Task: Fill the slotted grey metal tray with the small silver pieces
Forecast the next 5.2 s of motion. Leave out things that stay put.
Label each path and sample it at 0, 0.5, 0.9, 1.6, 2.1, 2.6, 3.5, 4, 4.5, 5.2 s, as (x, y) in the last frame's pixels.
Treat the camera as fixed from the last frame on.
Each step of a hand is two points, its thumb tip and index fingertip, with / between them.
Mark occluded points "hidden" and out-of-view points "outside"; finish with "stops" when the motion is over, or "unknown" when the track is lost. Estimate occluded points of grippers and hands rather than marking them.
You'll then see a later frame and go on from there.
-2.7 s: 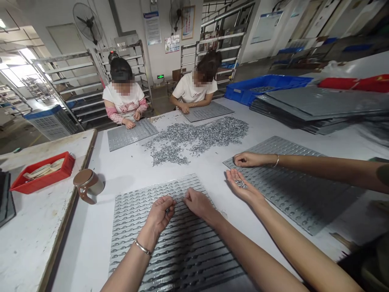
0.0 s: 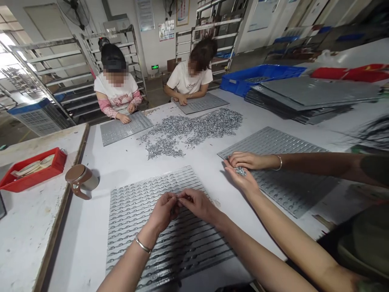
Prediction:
handful of small silver pieces: (174, 209) hidden hidden (165, 210) (168, 210) (173, 213) (169, 213) hidden hidden (186, 249)
left hand: (178, 195)/(177, 199) (179, 195)/(177, 200) (181, 197)/(177, 202) (173, 195)/(170, 201) (174, 198)/(172, 198) (174, 194)/(182, 201) (173, 201)/(172, 203) (179, 203)/(182, 211) unknown
right hand: (180, 199)/(178, 201) (180, 199)/(180, 203) (180, 199)/(181, 204) (186, 200)/(184, 201) (188, 205)/(188, 208) (183, 203)/(182, 205) (189, 211)/(188, 213) (191, 204)/(188, 209) (200, 234)/(198, 239) (200, 216)/(200, 219)

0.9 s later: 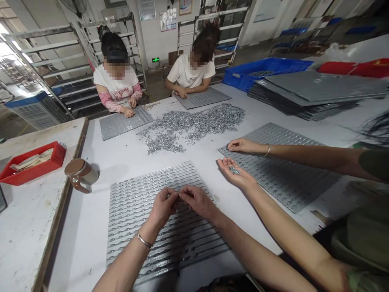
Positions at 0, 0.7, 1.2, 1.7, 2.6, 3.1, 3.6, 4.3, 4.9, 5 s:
handful of small silver pieces: hidden (164, 204) (167, 204) (172, 207) (168, 207) hidden hidden (184, 241) (177, 241) (179, 240)
left hand: (180, 191)/(177, 196) (173, 189)/(169, 195) (173, 193)/(172, 193) (174, 189)/(181, 196) (173, 196)/(171, 197) (178, 197)/(181, 205) unknown
right hand: (179, 193)/(180, 198) (185, 195)/(183, 196) (187, 199)/(187, 203) (182, 197)/(181, 199) (188, 205)/(187, 207) (190, 199)/(187, 203) (199, 227)/(196, 232) (199, 210)/(198, 213) (189, 209)/(189, 208) (188, 214)/(189, 216)

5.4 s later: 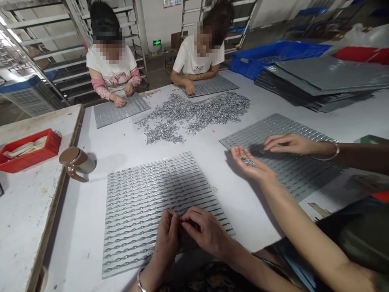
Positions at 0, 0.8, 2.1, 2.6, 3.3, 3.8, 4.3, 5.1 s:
left hand: (181, 212)/(178, 223) (188, 219)/(184, 225) (180, 214)/(182, 217) (171, 211)/(183, 211) (187, 223)/(186, 235) (183, 224)/(181, 236) (186, 226)/(184, 238) (184, 229)/(184, 233)
right hand: (185, 222)/(182, 224) (191, 221)/(190, 227) (192, 211)/(192, 216) (188, 212)/(185, 213) (196, 216)/(195, 220) (193, 213)/(192, 216) (193, 211)/(191, 217) (191, 210)/(191, 216)

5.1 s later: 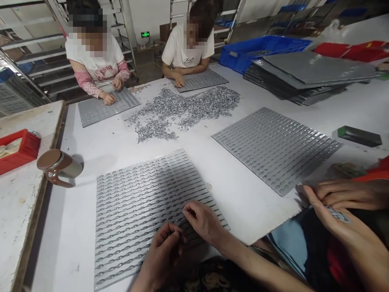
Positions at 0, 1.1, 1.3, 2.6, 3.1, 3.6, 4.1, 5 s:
right hand: (186, 210)/(186, 215) (198, 244)/(195, 251) (201, 247)/(198, 253) unknown

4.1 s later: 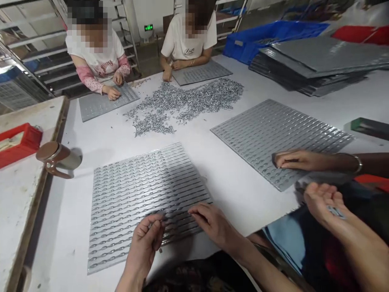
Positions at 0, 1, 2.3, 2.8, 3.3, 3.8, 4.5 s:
handful of small silver pieces: (159, 230) hidden hidden hidden (168, 246) hidden hidden
left hand: (162, 220)/(160, 218) (186, 232)/(181, 237) (187, 242)/(189, 247) (167, 229)/(169, 242) (158, 223)/(174, 224) (182, 239)/(186, 248) (176, 240)/(174, 255)
right hand: (193, 211)/(188, 214) (189, 232)/(188, 236) (193, 245)/(189, 250) (192, 223)/(193, 230) (186, 234)/(182, 232) (190, 250)/(189, 254) (194, 232)/(187, 232)

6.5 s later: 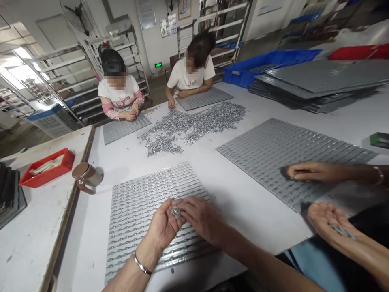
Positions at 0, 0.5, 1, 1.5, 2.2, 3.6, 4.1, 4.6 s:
handful of small silver pieces: (176, 213) (173, 194) (164, 187) (157, 182) (160, 180) (167, 181) (162, 181) (162, 183)
left hand: (172, 198)/(178, 201) (178, 181)/(177, 188) (173, 174)/(172, 180) (159, 171)/(159, 174) (165, 169)/(162, 174) (173, 171)/(169, 173) (168, 169)/(166, 175) (168, 173)/(165, 175)
right hand: (185, 210)/(176, 210) (182, 185)/(180, 188) (177, 179)/(172, 179) (178, 167)/(179, 170) (176, 167)/(175, 166) (173, 173)/(173, 177) (181, 171)/(180, 174) (180, 172)/(177, 171)

